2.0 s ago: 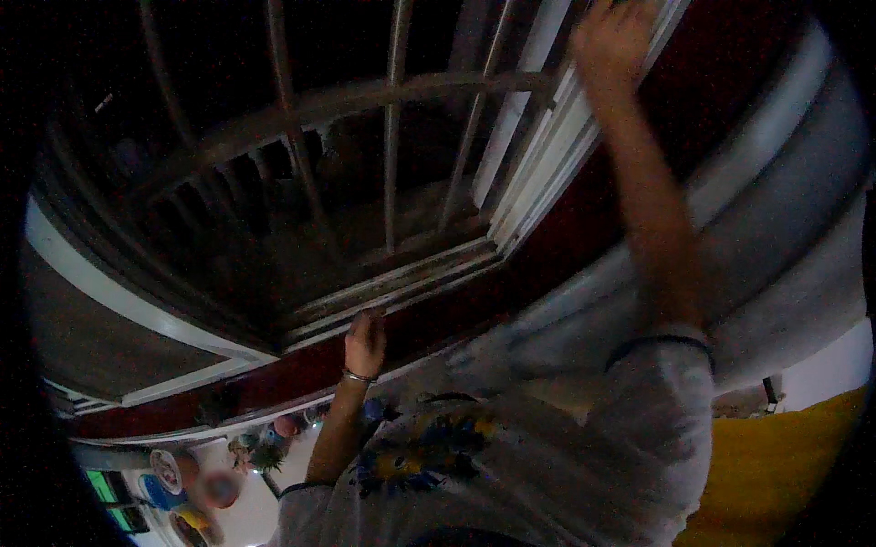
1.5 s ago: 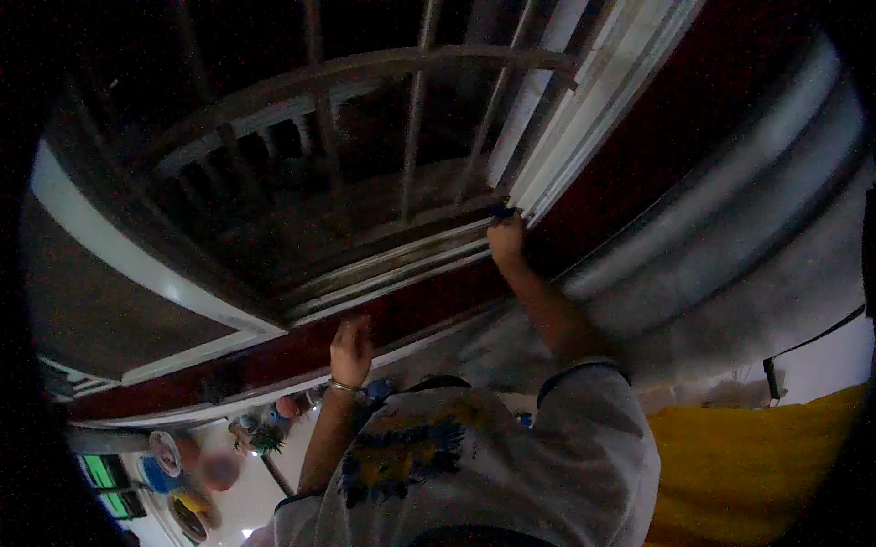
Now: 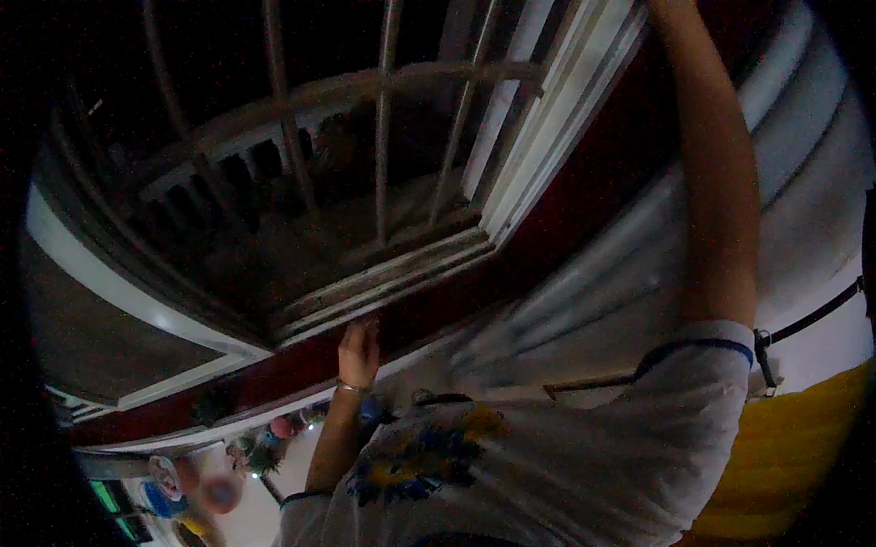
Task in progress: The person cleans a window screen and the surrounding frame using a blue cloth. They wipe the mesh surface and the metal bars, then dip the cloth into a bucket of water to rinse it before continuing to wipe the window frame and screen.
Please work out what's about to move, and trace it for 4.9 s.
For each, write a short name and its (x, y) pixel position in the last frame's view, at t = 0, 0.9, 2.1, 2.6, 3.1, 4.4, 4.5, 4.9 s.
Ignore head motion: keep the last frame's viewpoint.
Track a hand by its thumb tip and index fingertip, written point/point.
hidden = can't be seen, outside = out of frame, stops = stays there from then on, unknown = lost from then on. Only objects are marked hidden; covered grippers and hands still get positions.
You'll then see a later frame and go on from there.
dark blue cloth: hidden (502, 199) (495, 209) (485, 224) (493, 188) (484, 150) (483, 170) (513, 76)
left hand: (370, 341)/(371, 323) (337, 391)/(339, 378) (325, 401)/(326, 390) (320, 405)/(318, 394) (328, 397)/(330, 383) (335, 386)/(337, 374) (334, 386)/(337, 374) (336, 377)/(339, 364)
right hand: outside (491, 227)/(493, 213) (479, 226)/(480, 217) (490, 234)/(489, 225) (494, 208)/(492, 194) (489, 186)/(492, 182) (486, 198)/(489, 194) (504, 101)/(504, 91)

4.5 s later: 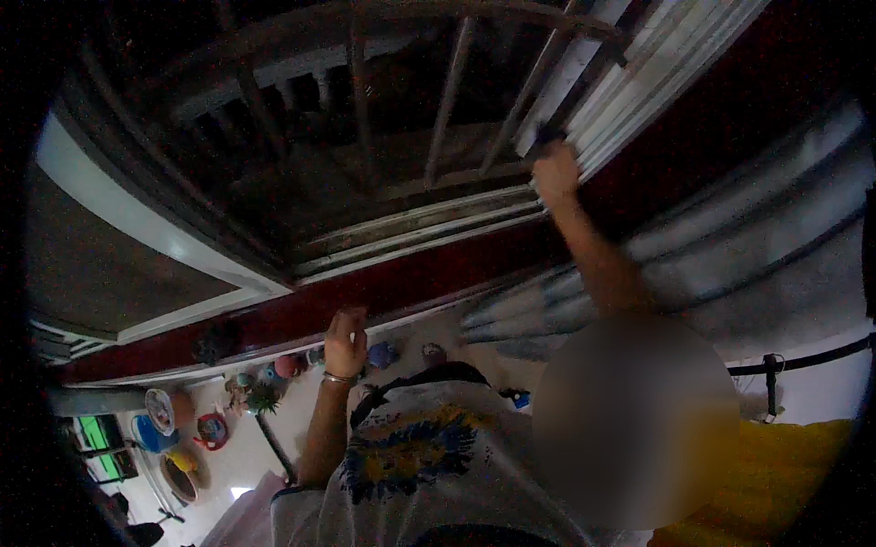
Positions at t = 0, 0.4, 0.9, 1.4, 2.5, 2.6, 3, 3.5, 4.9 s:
dark blue cloth: (547, 134) (599, 47) (538, 127) (536, 148) (379, 217) (378, 211) (514, 189) (481, 199) (524, 201)
left hand: (355, 326)/(361, 314) (359, 317)/(366, 304) (339, 332)/(342, 318) (350, 332)/(354, 317) (324, 350)/(326, 338) (322, 346)/(324, 333) (332, 349)/(335, 334) (326, 349)/(329, 331) (334, 354)/(338, 342)
right hand: (546, 162)/(549, 159) (585, 69)/(587, 60) (527, 138)/(533, 133) (520, 165)/(520, 152) (391, 232)/(385, 218) (399, 223)/(386, 200) (513, 195)/(512, 183) (486, 212)/(485, 186) (515, 218)/(520, 200)

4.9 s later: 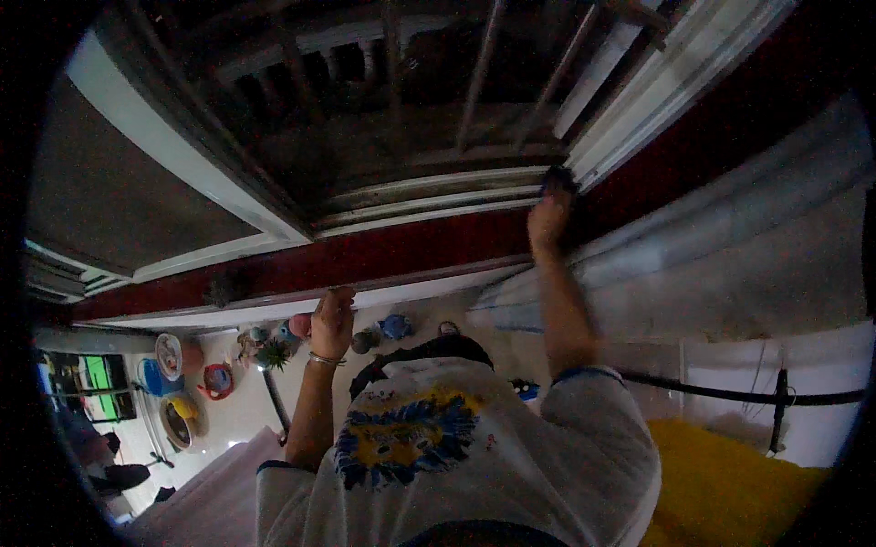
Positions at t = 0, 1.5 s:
dark blue cloth: (556, 182) (359, 219)
left hand: (344, 308)/(349, 295) (316, 323)/(317, 309)
right hand: (545, 197)/(551, 180) (389, 240)/(366, 223)

